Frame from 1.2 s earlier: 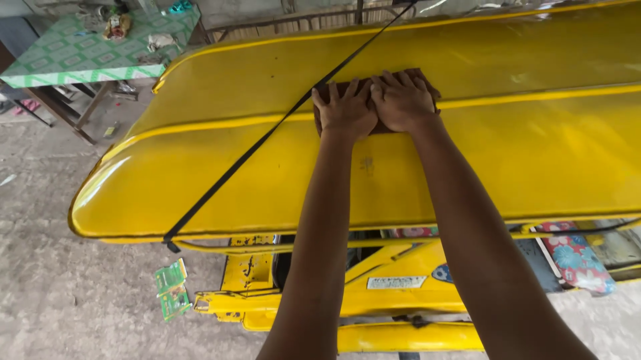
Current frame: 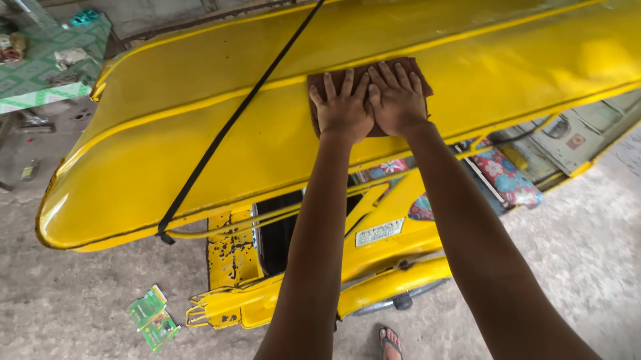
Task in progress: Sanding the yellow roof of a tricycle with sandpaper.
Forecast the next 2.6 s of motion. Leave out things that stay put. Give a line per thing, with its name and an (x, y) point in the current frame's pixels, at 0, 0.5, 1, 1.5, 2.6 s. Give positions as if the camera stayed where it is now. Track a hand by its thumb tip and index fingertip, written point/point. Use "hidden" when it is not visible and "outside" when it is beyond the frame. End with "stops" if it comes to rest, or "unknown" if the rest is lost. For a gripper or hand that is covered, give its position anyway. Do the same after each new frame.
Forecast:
dark brown sandpaper sheet: (369, 96) (372, 55) (370, 64) (393, 99) (421, 34)
left hand: (369, 102)/(365, 74) (370, 55)/(364, 35) (370, 65)/(363, 44) (395, 104)/(393, 75) (421, 36)/(414, 12)
right hand: (373, 89)/(373, 68) (372, 38)/(371, 32) (371, 54)/(370, 39) (399, 93)/(401, 71) (425, 19)/(420, 8)

